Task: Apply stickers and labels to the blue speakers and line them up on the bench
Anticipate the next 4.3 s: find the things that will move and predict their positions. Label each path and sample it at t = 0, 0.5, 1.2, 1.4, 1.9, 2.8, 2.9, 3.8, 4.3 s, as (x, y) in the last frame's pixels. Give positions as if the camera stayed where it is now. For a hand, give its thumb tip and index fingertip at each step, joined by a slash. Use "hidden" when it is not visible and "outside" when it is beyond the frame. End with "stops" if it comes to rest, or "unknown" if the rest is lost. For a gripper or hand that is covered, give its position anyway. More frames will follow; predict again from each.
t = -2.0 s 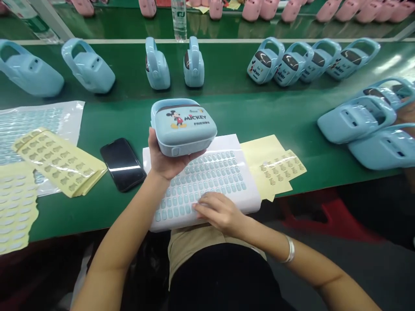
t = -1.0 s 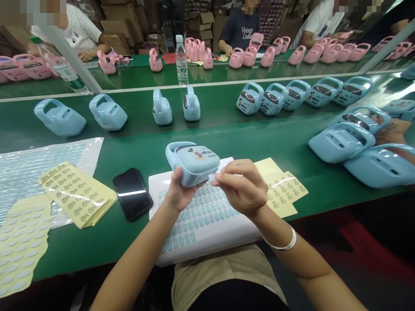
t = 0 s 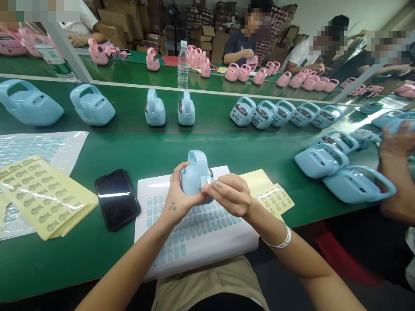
blue Mickey speaker: (196, 176) (196, 177) (206, 187) (209, 175) (194, 176) (193, 177) (192, 177) (197, 167) (200, 167)
right hand: (209, 190)/(205, 194) (207, 187)/(211, 194) (253, 159)/(222, 140) (244, 139)/(215, 145) (240, 180)/(243, 179) (221, 178)/(222, 180) (217, 186)/(217, 179) (254, 197)/(252, 192) (254, 196)/(257, 200)

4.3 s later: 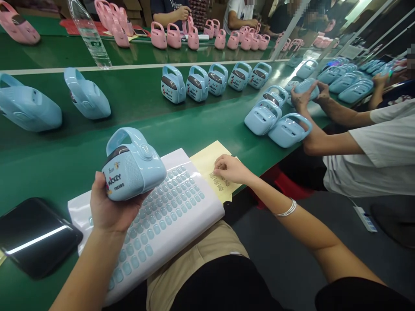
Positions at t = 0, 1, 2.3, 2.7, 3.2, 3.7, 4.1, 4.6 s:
blue Mickey speaker: (134, 166) (153, 170) (159, 171) (150, 169) (145, 168) (101, 113) (111, 93) (103, 96)
blue Mickey speaker: (173, 86) (173, 86) (173, 86) (173, 86) (173, 86) (173, 86) (173, 86) (162, 74)
left hand: (99, 165)/(125, 158) (117, 169)/(138, 164) (121, 171)/(140, 163) (117, 167)/(139, 161) (115, 166)/(137, 160) (115, 118)/(69, 96) (129, 106)/(112, 85) (164, 79)/(161, 69)
right hand: (214, 171)/(216, 174) (180, 183)/(187, 181) (184, 151)/(187, 153) (216, 177)/(220, 179) (220, 186)/(224, 186) (223, 181)/(228, 183) (224, 178)/(228, 179) (226, 176)/(227, 177)

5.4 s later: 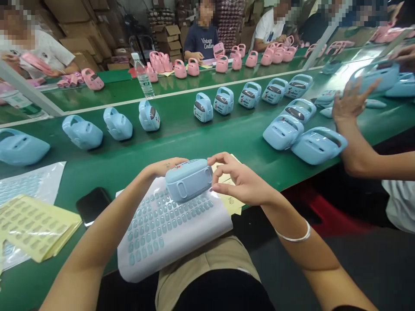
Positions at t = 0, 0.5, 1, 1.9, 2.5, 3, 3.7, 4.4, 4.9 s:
blue Mickey speaker: (189, 181) (185, 186) (180, 190) (157, 200) (147, 170) (152, 181) (150, 205) (150, 205) (152, 189)
left hand: (188, 175)/(194, 172) (183, 181)/(191, 176) (182, 176)/(184, 176) (118, 208)/(124, 176) (131, 169)/(148, 166) (140, 180)/(150, 173) (127, 201)/(157, 193) (127, 202)/(152, 194) (140, 190)/(151, 176)
right hand: (210, 187)/(215, 188) (197, 187)/(201, 187) (217, 174)/(218, 176) (159, 219)/(173, 177) (154, 256)/(152, 246) (154, 245)/(150, 243) (161, 203)/(159, 209) (156, 205)/(157, 209) (173, 231)/(154, 181)

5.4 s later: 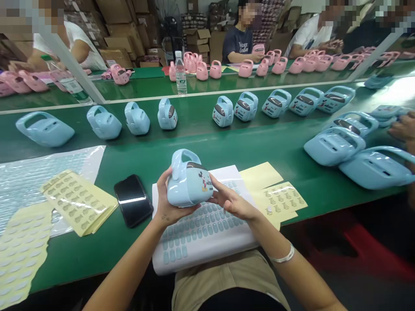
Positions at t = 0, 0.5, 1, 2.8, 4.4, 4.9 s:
blue Mickey speaker: (189, 181) (200, 196) (201, 196) (191, 115) (183, 117) (183, 117)
blue Mickey speaker: (223, 112) (223, 112) (223, 112) (223, 112) (269, 214) (224, 286)
left hand: (201, 209)/(170, 169) (208, 208)/(201, 196) (206, 207)/(202, 202) (180, 176)/(174, 164) (210, 273)/(205, 276) outside/(159, 217)
right hand: (228, 208)/(204, 172) (206, 199)/(211, 201) (204, 202)/(209, 209) (185, 103)/(189, 99) (270, 194)/(261, 180) (213, 208)/(194, 200)

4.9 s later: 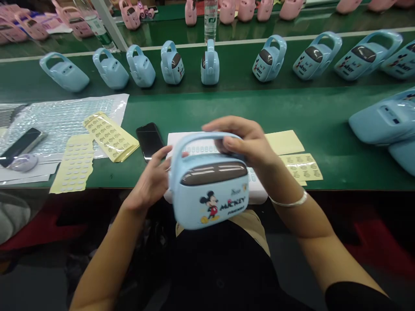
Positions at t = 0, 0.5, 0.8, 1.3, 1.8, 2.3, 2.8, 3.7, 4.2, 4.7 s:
blue Mickey speaker: (210, 183) (129, 136) (186, 103) (215, 123) (218, 128) (216, 127) (213, 124) (207, 134) hidden hidden
left hand: (145, 197)/(169, 152) (81, 143)/(146, 122) (177, 103)/(188, 99) (215, 133)/(209, 108) (219, 138)/(213, 113) (219, 135)/(206, 114) (211, 128)/(209, 108) (184, 110)/(207, 110) unknown
right hand: (215, 137)/(199, 134) (183, 190)/(184, 186) (179, 187)/(185, 193) (227, 128)/(225, 134) (228, 131)/(223, 136) (226, 124)/(221, 124) (228, 119)/(218, 115) (260, 97)/(256, 85) (225, 131)/(228, 141) (225, 121)/(227, 125)

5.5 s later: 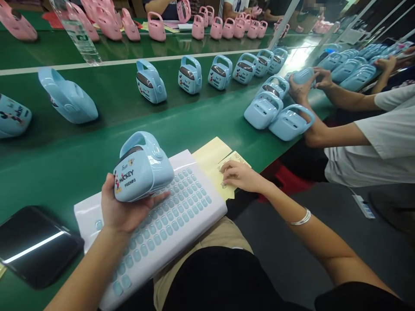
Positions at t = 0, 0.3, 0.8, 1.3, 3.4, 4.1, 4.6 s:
blue Mickey speaker: (142, 168) (141, 168) (133, 168) (141, 173) (85, 95) (86, 100) (86, 100)
blue Mickey speaker: (150, 84) (150, 84) (150, 84) (150, 84) (150, 84) (131, 131) (66, 186)
left hand: (115, 167)/(135, 164) (109, 171)/(133, 164) (96, 173)/(126, 156) (105, 171)/(136, 161) (89, 169)/(91, 168) (75, 169)/(98, 163) (5, 213)/(99, 156)
right hand: (223, 182)/(224, 185) (223, 181)/(226, 183) (228, 186)/(233, 183) (154, 180)/(160, 182) (65, 82)/(56, 68) (117, 105)/(110, 100) unknown

